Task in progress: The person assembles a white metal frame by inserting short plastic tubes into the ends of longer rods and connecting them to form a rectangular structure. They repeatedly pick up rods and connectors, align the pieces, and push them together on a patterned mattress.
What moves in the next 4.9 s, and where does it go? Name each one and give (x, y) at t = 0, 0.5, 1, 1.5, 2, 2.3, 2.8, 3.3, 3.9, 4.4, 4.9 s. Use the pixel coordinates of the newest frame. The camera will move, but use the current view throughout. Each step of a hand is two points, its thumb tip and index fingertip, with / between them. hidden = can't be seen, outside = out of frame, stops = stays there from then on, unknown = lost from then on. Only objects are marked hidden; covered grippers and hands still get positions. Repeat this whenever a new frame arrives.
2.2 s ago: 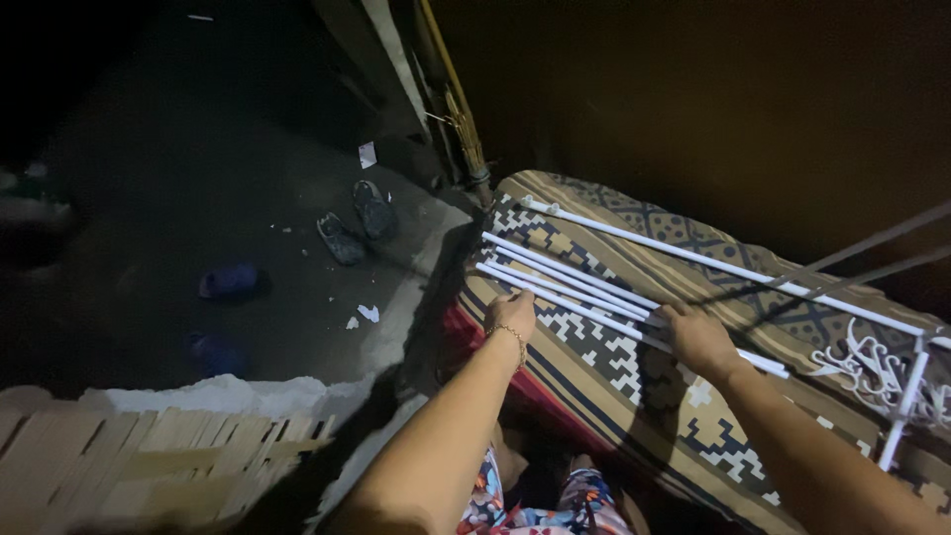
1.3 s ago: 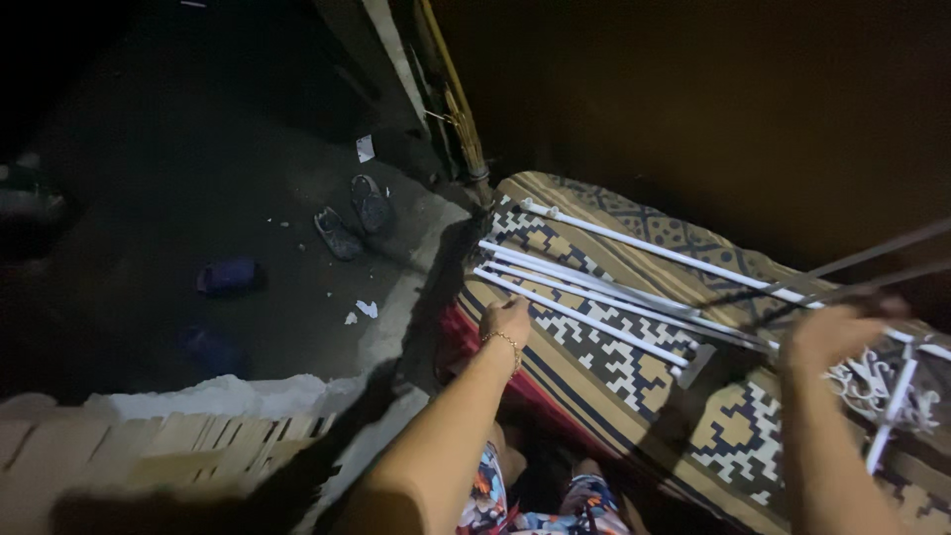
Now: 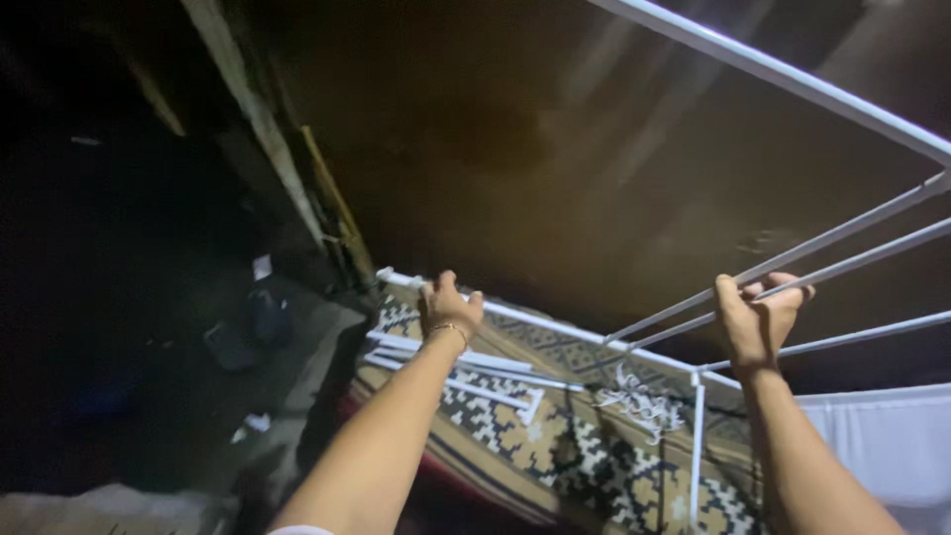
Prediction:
white tube rack frame with fabric shelves: (773, 354) (884, 389) (876, 382) (867, 373) (864, 371) (861, 377) (872, 378) (880, 388) (874, 384) stops
white plastic corner connector: (392, 276) (367, 303) (377, 279) (382, 271) hidden hidden hidden (415, 316) hidden hidden hidden
white rod: (758, 64) outside outside outside hidden hidden hidden hidden hidden hidden hidden
left hand: (477, 293)/(451, 271) (487, 274)/(467, 242) (461, 315)/(449, 300) (448, 305)/(447, 280) (443, 293)/(419, 277) (429, 287)/(406, 302) (425, 307)/(423, 290) (448, 307)/(417, 320) (437, 299)/(425, 298) (419, 300)/(429, 289) (430, 307)/(427, 296)
right hand: (727, 279)/(771, 277) (828, 287)/(891, 296) (831, 282)/(888, 293) (836, 276)/(889, 290) (848, 274)/(903, 289) (844, 284)/(895, 301) (854, 278)/(906, 295) (864, 281)/(915, 299) stops

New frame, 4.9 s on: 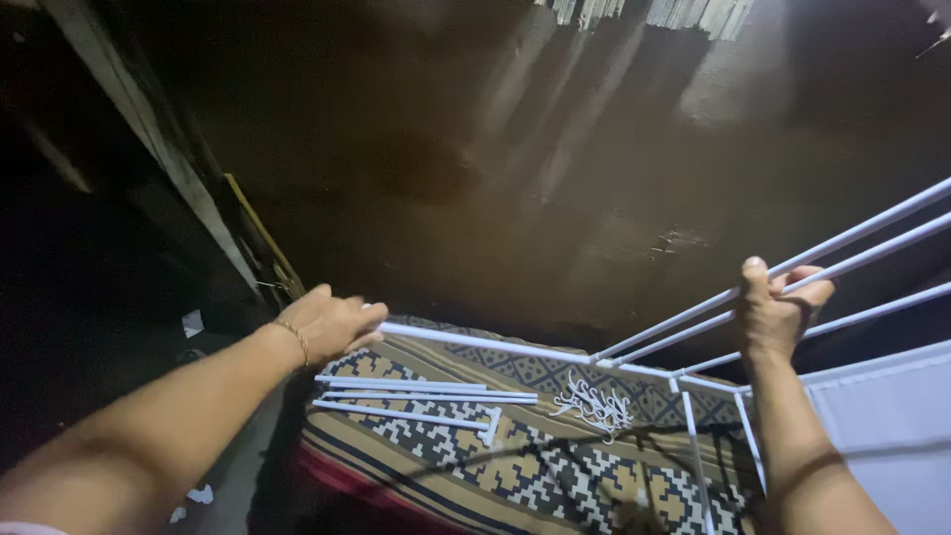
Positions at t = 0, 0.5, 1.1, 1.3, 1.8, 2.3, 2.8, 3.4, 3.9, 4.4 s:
white tube rack frame with fabric shelves: (773, 354) (778, 357) (767, 364) (774, 368) (795, 378) (789, 393) (775, 396) (758, 389) (753, 395) (795, 382)
white rod: hidden hidden (906, 58) (901, 73) (895, 105) hidden hidden hidden hidden hidden
left hand: (375, 337)/(372, 326) (377, 340)/(379, 334) (374, 341)/(381, 339) (379, 347)/(384, 352) (419, 363)/(405, 327) (529, 430)/(507, 415) (521, 436)/(491, 411) (506, 428)/(490, 417) (508, 431)/(490, 413) (565, 381)/(555, 361)
right hand: (752, 266)/(794, 274) (752, 269)/(794, 280) (732, 283)/(775, 293) (736, 290)/(780, 300) (753, 299)/(797, 309) (744, 306)/(788, 316) (762, 319)/(800, 326) (755, 320)/(796, 325) (762, 326)/(805, 318) (788, 323)/(829, 324)

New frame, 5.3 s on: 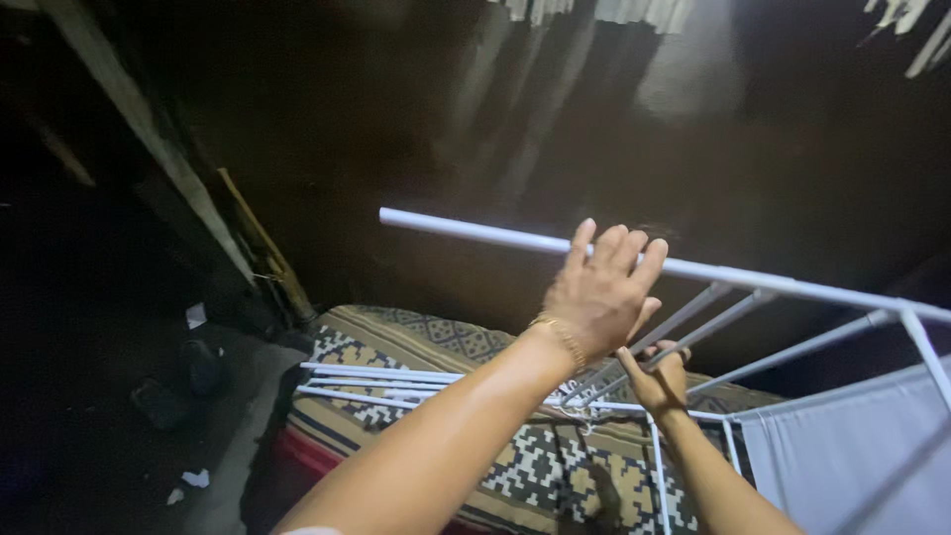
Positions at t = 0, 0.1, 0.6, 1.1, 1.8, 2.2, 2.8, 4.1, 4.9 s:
white tube rack frame with fabric shelves: (758, 379) (743, 393) (731, 395) (758, 407) (774, 423) (799, 452) (776, 439) (760, 428) (758, 431)
white rod: (535, 241) (538, 262) (514, 274) (499, 269) (499, 276) (513, 284) (491, 293) (495, 294) (496, 301)
left hand: (656, 306)/(653, 261) (657, 304)/(641, 272) (637, 304)/(606, 291) (623, 312)/(617, 275) (663, 314)/(632, 298) (688, 330)/(653, 312) (667, 333)/(632, 314) (633, 327)/(630, 321) (643, 342)/(636, 330)
right hand: (624, 357)/(656, 352) (619, 362)/(649, 362) (674, 359)/(667, 355) (777, 312)/(752, 301) (794, 316)/(757, 313) (823, 334)/(777, 330) (802, 339)/(772, 329) (744, 331)/(759, 333) (744, 333)/(755, 335)

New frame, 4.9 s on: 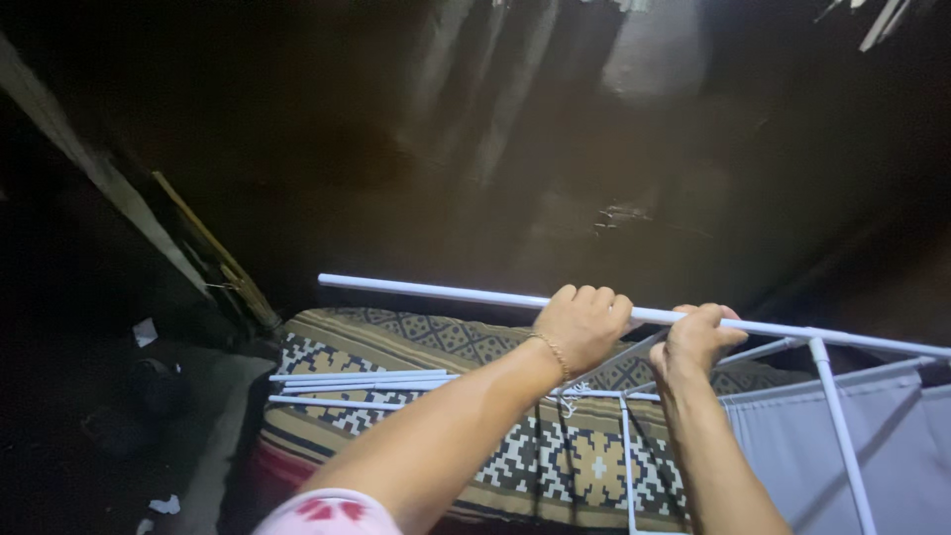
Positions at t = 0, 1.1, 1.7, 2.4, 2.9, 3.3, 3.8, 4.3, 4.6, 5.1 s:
left hand: (622, 324)/(615, 313) (642, 321)/(624, 310) (634, 326)/(628, 313) (645, 318)/(622, 307) (634, 317)/(619, 307) (640, 315)/(624, 307) (625, 316)/(600, 306) (635, 310)/(599, 309) (639, 319)/(624, 307) (646, 315)/(630, 311)

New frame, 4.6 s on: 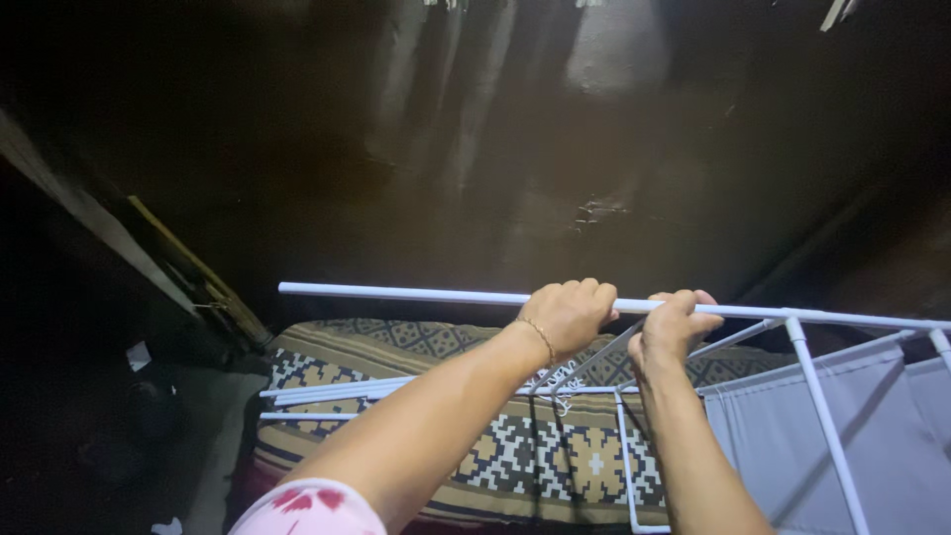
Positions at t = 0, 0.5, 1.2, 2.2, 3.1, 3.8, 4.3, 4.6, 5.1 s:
white tube rack frame with fabric shelves: (713, 386) (715, 387) (714, 389) (765, 392) (733, 378) (730, 377) (712, 374) (688, 371) (658, 373)
white rod: (438, 296) (434, 300) (427, 304) (517, 291) (422, 412) (389, 414) (376, 409) (363, 412) (365, 402)
left hand: (615, 316)/(600, 305) (620, 312)/(606, 308) (613, 311)/(598, 310) (709, 300)/(682, 300) (585, 477)/(581, 465) (498, 455)/(506, 446) (480, 417)/(487, 410) (470, 413)/(469, 407) (462, 406)/(460, 398)
right hand: (683, 291)/(698, 291) (684, 293)/(697, 291) (683, 288)/(694, 289) (598, 349)/(676, 326) (623, 327)/(675, 315) (632, 326)/(683, 314) (626, 325)/(678, 310) (625, 327)/(678, 315) (632, 337)/(680, 319)

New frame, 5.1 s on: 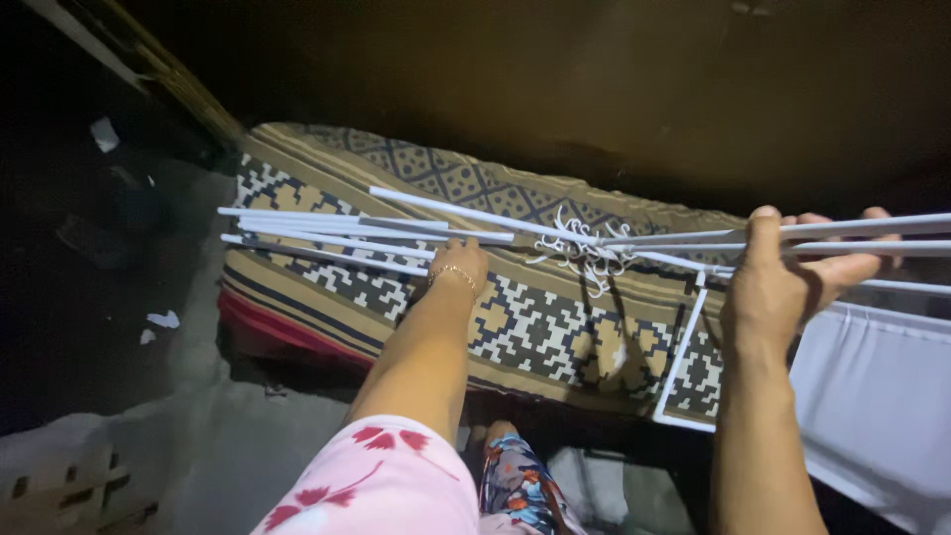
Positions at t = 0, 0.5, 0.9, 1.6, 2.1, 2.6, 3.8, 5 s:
white tube rack frame with fabric shelves: (788, 297) (737, 291) (722, 281) (720, 280) (718, 281) (723, 283) (909, 303) outside
white rod: (354, 242) (344, 252) (344, 255) (340, 235) (342, 235) (341, 240) (287, 263) (287, 263)
left hand: (475, 268)/(473, 256) (474, 270)/(471, 254) (474, 267)/(470, 250) (474, 260)/(467, 246) (479, 260)/(472, 245) (484, 261)/(475, 245) (495, 213)/(518, 173) (508, 213)/(470, 201)
right hand: (765, 235)/(873, 223) (785, 225)/(825, 227) (778, 216)/(813, 210) (783, 224)/(770, 233) (782, 233)/(766, 239) (792, 234)/(784, 238) outside (864, 240)/outside

